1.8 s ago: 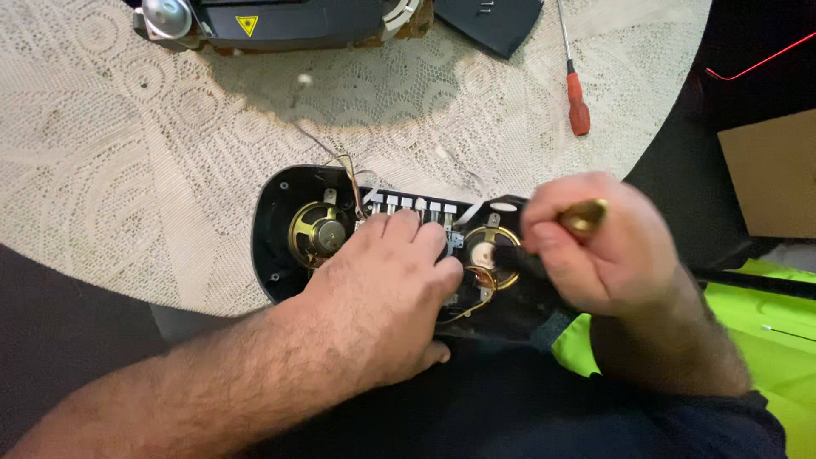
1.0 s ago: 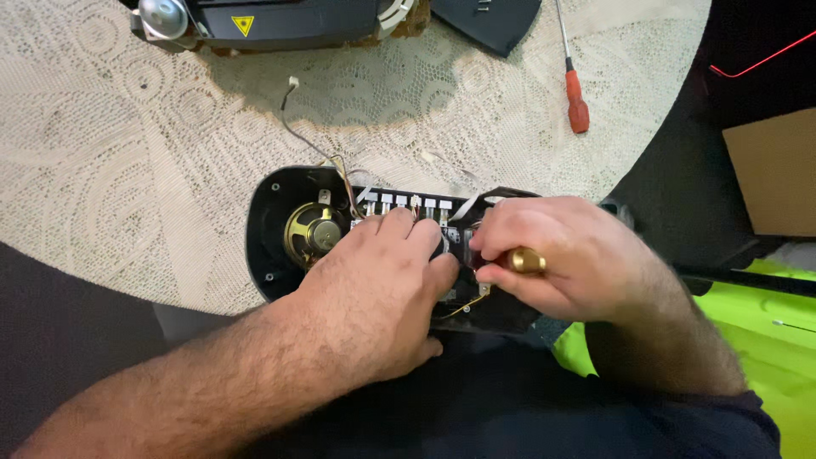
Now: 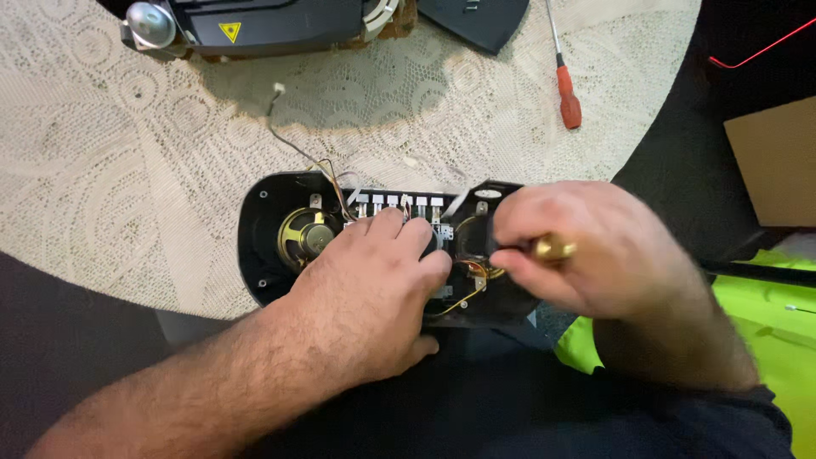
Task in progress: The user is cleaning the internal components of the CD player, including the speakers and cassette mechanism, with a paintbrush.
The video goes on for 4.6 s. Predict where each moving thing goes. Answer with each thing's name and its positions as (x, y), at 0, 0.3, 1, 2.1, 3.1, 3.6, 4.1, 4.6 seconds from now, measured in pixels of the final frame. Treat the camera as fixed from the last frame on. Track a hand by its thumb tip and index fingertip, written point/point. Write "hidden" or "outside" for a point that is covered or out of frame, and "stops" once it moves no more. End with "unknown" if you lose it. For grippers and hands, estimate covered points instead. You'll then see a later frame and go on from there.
red-handled paintbrush: (520, 245) (522, 236) (551, 139) (508, 217) (416, 382) hidden hidden hidden
black CD player front housing with speakers and cassette mechanism: (398, 251) (397, 250) (394, 244) (386, 259) stops
left hand: (429, 353)/(422, 281) (430, 350)/(422, 280) (443, 357)/(441, 234) (375, 199)/(400, 190) (359, 227)/(404, 184) (362, 229)/(405, 185) (359, 226)/(404, 183) (364, 223)/(410, 181)
right hand: (511, 260)/(519, 243) (512, 247)/(513, 231) (545, 212)/(529, 214) (544, 250)/(538, 240) (488, 398)/(540, 374) (502, 410)/(518, 392) (450, 394)/(488, 394) (497, 373)/(532, 349)

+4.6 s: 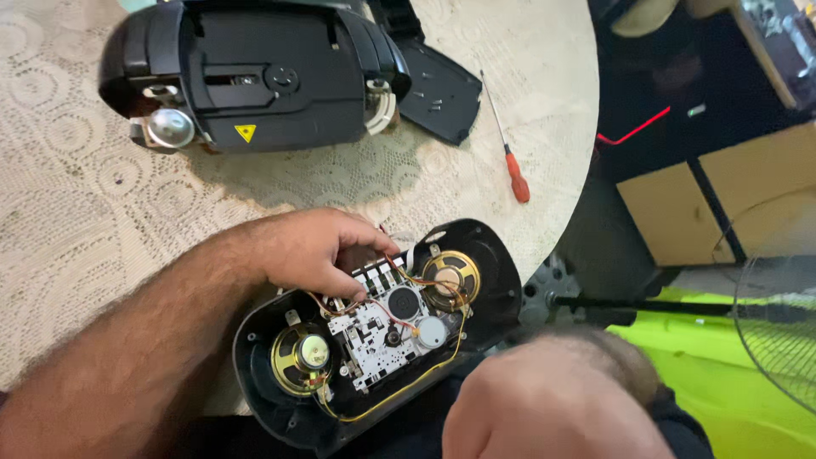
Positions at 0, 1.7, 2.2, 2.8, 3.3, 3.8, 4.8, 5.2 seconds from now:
red-handled paintbrush: hidden (503, 363) outside (443, 293) (423, 303) (414, 294) (389, 338) (385, 349)
black CD player front housing with speakers and cassette mechanism: (380, 334) (389, 334) (384, 335) (385, 337) (386, 337) (393, 343) stops
left hand: (361, 302)/(397, 258) (361, 306)/(399, 258) (357, 304)/(396, 258) (356, 305)/(396, 257) (349, 278)/(398, 261) (339, 270)/(398, 263) (334, 281)/(398, 262) (334, 282)/(397, 261)
right hand: (504, 438)/(531, 409) (558, 386)/(560, 371) (534, 424)/(551, 448) (456, 311)/(446, 306) (435, 320)/(430, 324) (420, 319)/(422, 314) (388, 371)/(400, 374) (398, 416)/(394, 354)

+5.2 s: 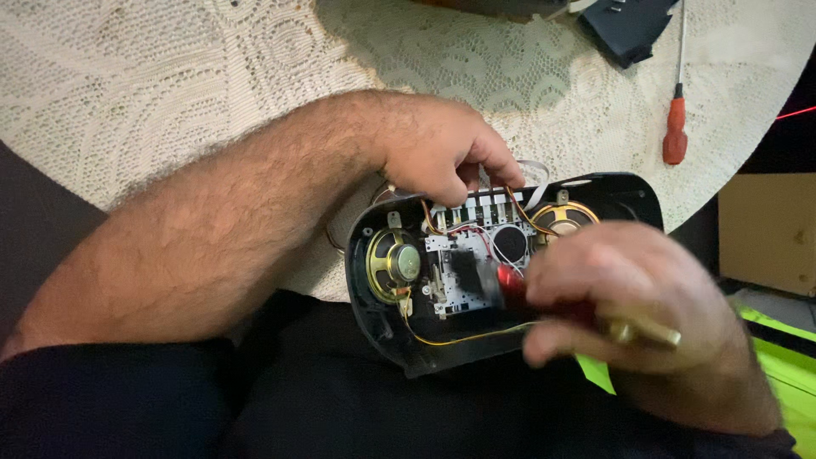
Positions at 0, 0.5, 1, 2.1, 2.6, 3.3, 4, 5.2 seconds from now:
red-handled paintbrush: (523, 286) (514, 281) (535, 289) (659, 293) (700, 326) (677, 401) (508, 393) (747, 379)
black CD player front housing with speakers and cassette mechanism: (491, 270) (493, 270) (494, 267) (493, 266) (540, 283) (542, 295) (539, 311) (535, 305)
left hand: (451, 191)/(524, 187) (451, 191)/(522, 188) (448, 187)/(520, 187) (457, 189)/(521, 185) (426, 450)/(439, 189) (453, 363)/(446, 301) (450, 375)/(440, 326) (444, 386)/(429, 311)
right hand: (520, 361)/(536, 296) (526, 320)/(530, 303) (543, 290)/(560, 281) (697, 340)/(702, 318) (734, 368)/(751, 340) (697, 440)/(680, 428) (547, 428)/(529, 425) outside/(775, 421)

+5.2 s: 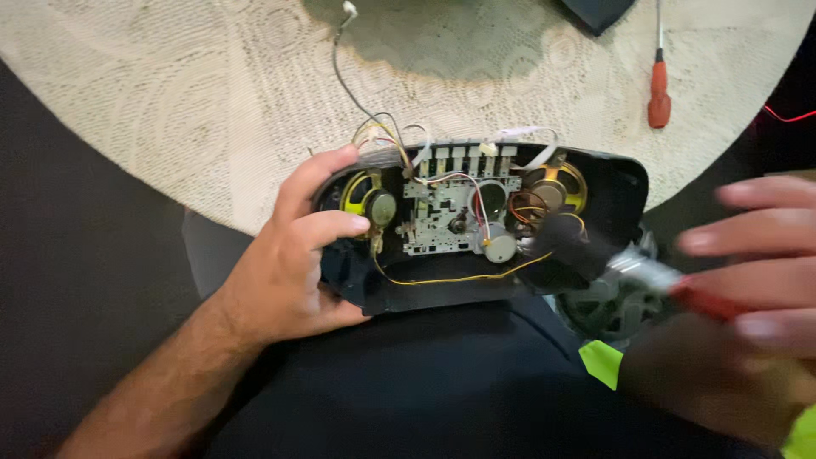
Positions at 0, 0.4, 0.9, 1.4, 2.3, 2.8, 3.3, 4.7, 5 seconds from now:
red-handled paintbrush: (689, 292) (497, 280) (612, 281) (729, 283) (555, 320) (502, 310) (472, 284) (450, 252) (420, 234)
black CD player front housing with speakers and cassette mechanism: (474, 227) (473, 230) (468, 231) (471, 224) (481, 232) (488, 237) (476, 238) (489, 219) (492, 215)
left hand: (392, 307)/(365, 222) (393, 298)/(363, 220) (376, 309)/(353, 231) (381, 291)/(348, 210) (390, 316)/(370, 257) (383, 325)/(375, 262) (378, 323)/(359, 258) (392, 296)/(331, 157) (392, 296)/(324, 156)
right hand: (745, 369)/(717, 332) (507, 313)/(510, 308) unknown

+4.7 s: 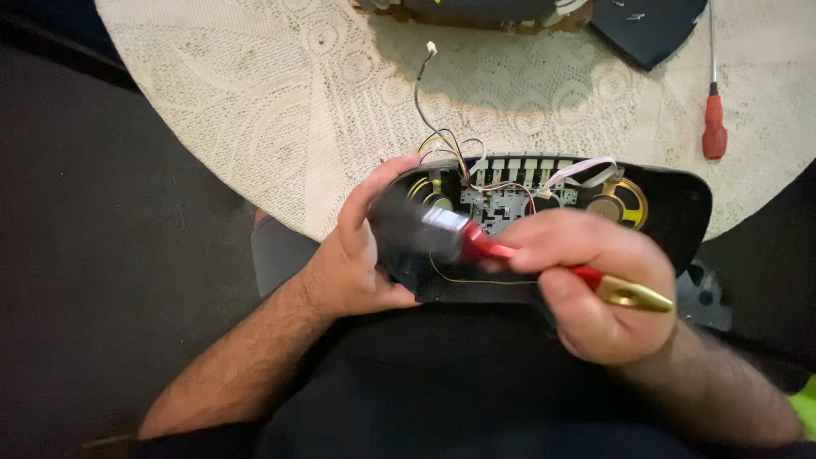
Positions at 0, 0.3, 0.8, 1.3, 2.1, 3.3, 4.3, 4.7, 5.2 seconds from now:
red-handled paintbrush: (497, 251) (470, 235) (543, 219) (458, 199) (504, 266) (460, 284) (763, 248) (749, 240) (688, 290)
black CD player front housing with speakers and cassette mechanism: (533, 229) (536, 226) (537, 225) (523, 208) (521, 224) (525, 227) (514, 228) stops
left hand: (439, 296)/(396, 169) (439, 297)/(391, 168) (431, 297)/(360, 163) (434, 290)/(359, 147) (432, 300)/(392, 168) (408, 302)/(406, 163) (426, 301)/(376, 182) stops
right hand: (533, 275)/(503, 268) (505, 260)/(481, 245) (570, 259)/(565, 227) (459, 238)/(453, 218) (510, 301)/(518, 278) (499, 313)/(490, 304) (755, 281)/(769, 274) (710, 257)/(745, 266) (696, 336)/(706, 336)

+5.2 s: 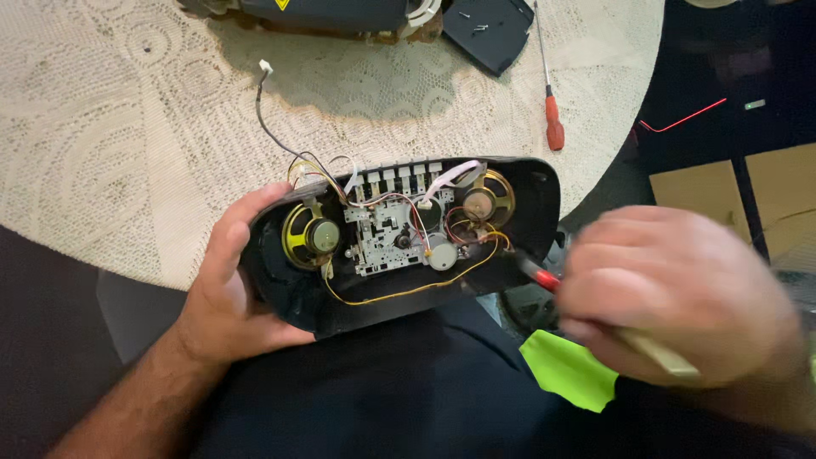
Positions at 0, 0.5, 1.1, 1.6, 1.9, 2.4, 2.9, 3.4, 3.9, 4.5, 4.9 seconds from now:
red-handled paintbrush: (556, 284) (553, 266) (510, 251) (644, 237) (544, 198) (589, 220) (599, 225) (728, 111) (616, 88) (607, 97) (607, 97)
black CD player front housing with speakers and cassette mechanism: (403, 244) (404, 246) (402, 247) (402, 238) (406, 232) (404, 234) (409, 239) (413, 246) (430, 257) (448, 256) (453, 260)
left hand: (323, 335)/(241, 229) (325, 335)/(243, 227) (322, 337)/(244, 232) (328, 330)/(249, 213) (327, 328)/(251, 210) (332, 326)/(253, 211) (333, 332)/(256, 213) (322, 341)/(271, 226) (325, 348)/(298, 272) (341, 331)/(308, 277) (361, 360)/(272, 189)
right hand: (568, 326)/(575, 320) (532, 275)/(543, 270) (516, 268)/(532, 267) (666, 284)/(673, 251) (545, 233)/(540, 220) (573, 261)/(581, 243) (586, 261)/(590, 250) (667, 147)/(689, 138) (582, 133)/(589, 101) (584, 271)/(532, 183) (552, 317)/(562, 231)

